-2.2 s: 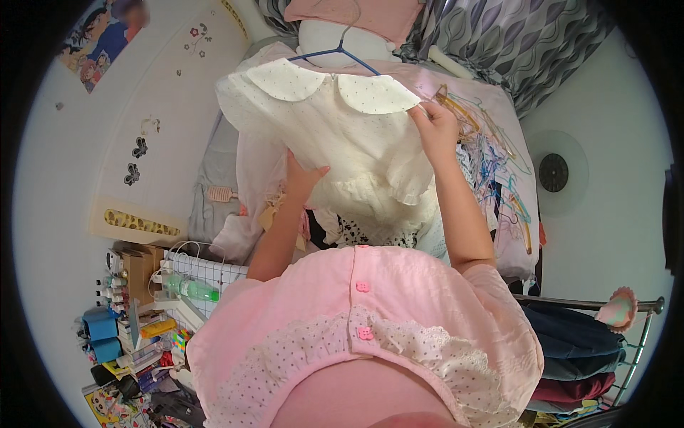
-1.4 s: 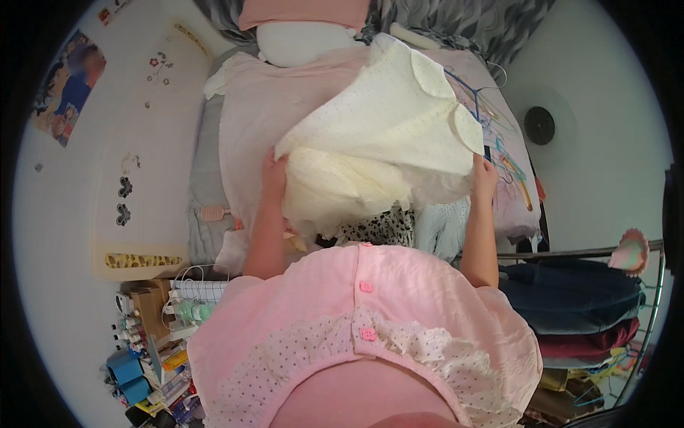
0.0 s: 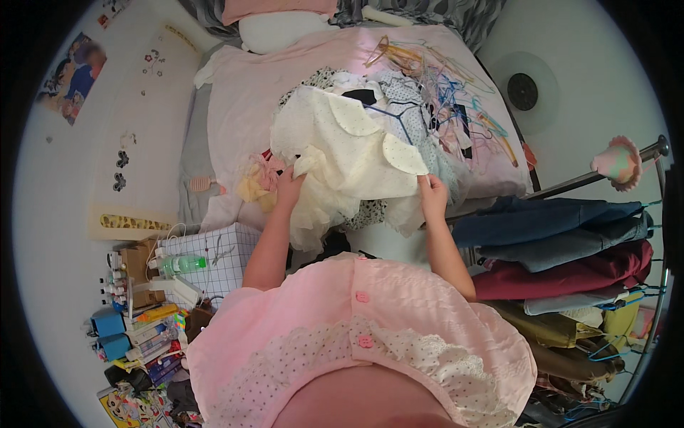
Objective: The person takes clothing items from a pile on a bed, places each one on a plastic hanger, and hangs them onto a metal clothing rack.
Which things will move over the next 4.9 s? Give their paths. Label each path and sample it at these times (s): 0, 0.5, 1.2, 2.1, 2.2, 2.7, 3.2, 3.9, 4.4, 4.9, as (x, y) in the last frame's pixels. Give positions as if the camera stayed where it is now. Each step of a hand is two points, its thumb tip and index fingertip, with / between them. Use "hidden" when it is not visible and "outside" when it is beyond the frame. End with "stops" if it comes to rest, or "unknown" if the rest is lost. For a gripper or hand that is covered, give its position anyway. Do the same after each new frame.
white collared blouse on a dark blue hanger: (347, 158) (355, 136) (337, 128) (302, 146) (304, 145) (298, 127) (326, 118) (406, 163) (450, 258) (483, 297)
left hand: (305, 174)/(303, 166) (317, 146)/(312, 140) (294, 103)/(292, 103) (246, 135)/(247, 137) (252, 135)/(252, 138) (251, 131)/(250, 133) (271, 101)/(269, 103) (365, 99)/(363, 97) (438, 185)/(436, 187) (460, 267)/(467, 269)
right hand: (420, 175)/(416, 178) (424, 136)/(424, 140) (396, 113)/(401, 105) (380, 153)/(376, 150) (378, 149)/(377, 147) (342, 107)/(340, 98) (399, 129)/(396, 123) (459, 225)/(461, 221) (446, 287)/(450, 287) (461, 264)/(481, 261)

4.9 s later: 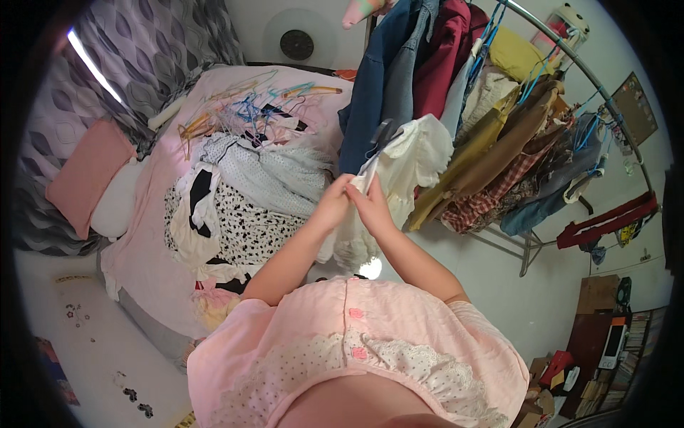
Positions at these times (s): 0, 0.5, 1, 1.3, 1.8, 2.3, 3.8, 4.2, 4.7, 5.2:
white collared blouse on a dark blue hanger: (393, 182) (390, 219) (381, 233) (363, 227) (353, 217) (364, 213) (343, 227) (342, 227) (336, 220) (341, 218)
left hand: (354, 189)/(361, 184) (363, 183)/(370, 166) (352, 170)/(353, 163) (334, 160)/(335, 154) (320, 151)/(315, 149) (320, 150)/(313, 149) (294, 164)/(290, 162) (295, 166)/(290, 163) (288, 163)/(281, 162) (290, 163)/(283, 160)
right hand: (348, 187)/(361, 168) (423, 209)/(415, 190) (457, 194)/(454, 198) (439, 193)/(440, 175) (430, 180)/(432, 187) (429, 178)/(428, 181) (429, 215)/(420, 216) (429, 224)/(426, 225) (432, 207)/(439, 206) (437, 202)/(445, 202)

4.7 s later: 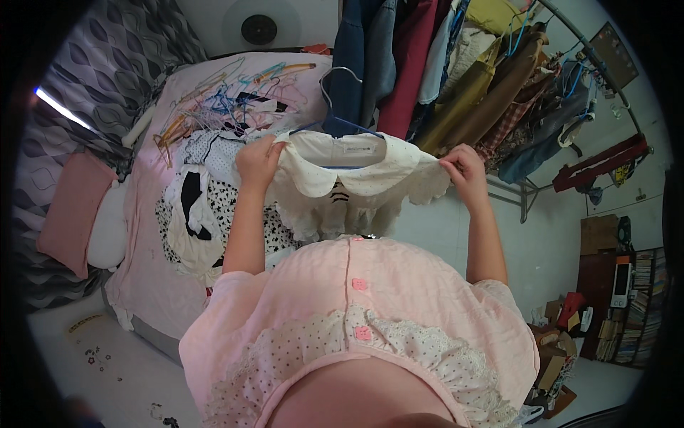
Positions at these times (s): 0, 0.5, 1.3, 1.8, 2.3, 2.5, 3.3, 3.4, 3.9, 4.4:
white collared blouse on a dark blue hanger: (347, 193) (352, 190) (361, 201) (378, 193) (382, 197) (382, 198) (380, 199) (377, 193) (365, 159) (358, 144)
left hand: (285, 143)/(276, 143) (288, 143)/(279, 142) (320, 149)/(312, 147) (316, 150)/(315, 142) (307, 136)/(305, 134) (301, 130)/(299, 130) (338, 141)/(335, 135) (331, 132)/(329, 127) (300, 103)/(300, 98) (269, 99)/(268, 97)
right hand: (441, 164)/(448, 162) (445, 159)/(453, 157) (423, 161)/(425, 154) (474, 170)/(474, 171) (468, 174)/(474, 184) (466, 176)/(473, 185) (448, 167)/(454, 156) (458, 163)/(466, 151) (431, 176)/(438, 164) (409, 180)/(416, 169)

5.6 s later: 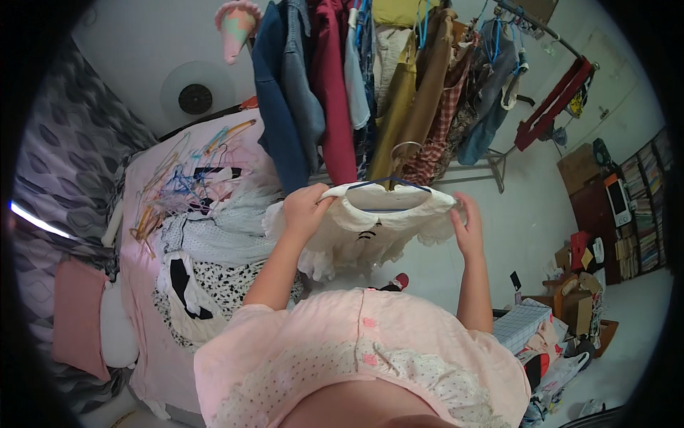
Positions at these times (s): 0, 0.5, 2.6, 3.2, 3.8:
white collared blouse on a dark blue hanger: (372, 228) (450, 217) (523, 85) (517, 73) (517, 77)
left hand: (334, 199)/(328, 194) (425, 170)/(422, 163) (517, 78)/(522, 71) (517, 80)/(522, 71) (503, 88)/(508, 76)
right hand: (459, 207)/(466, 194) (505, 216)/(503, 222) (536, 91)/(533, 80) (525, 70)/(520, 60) (521, 91)/(524, 74)

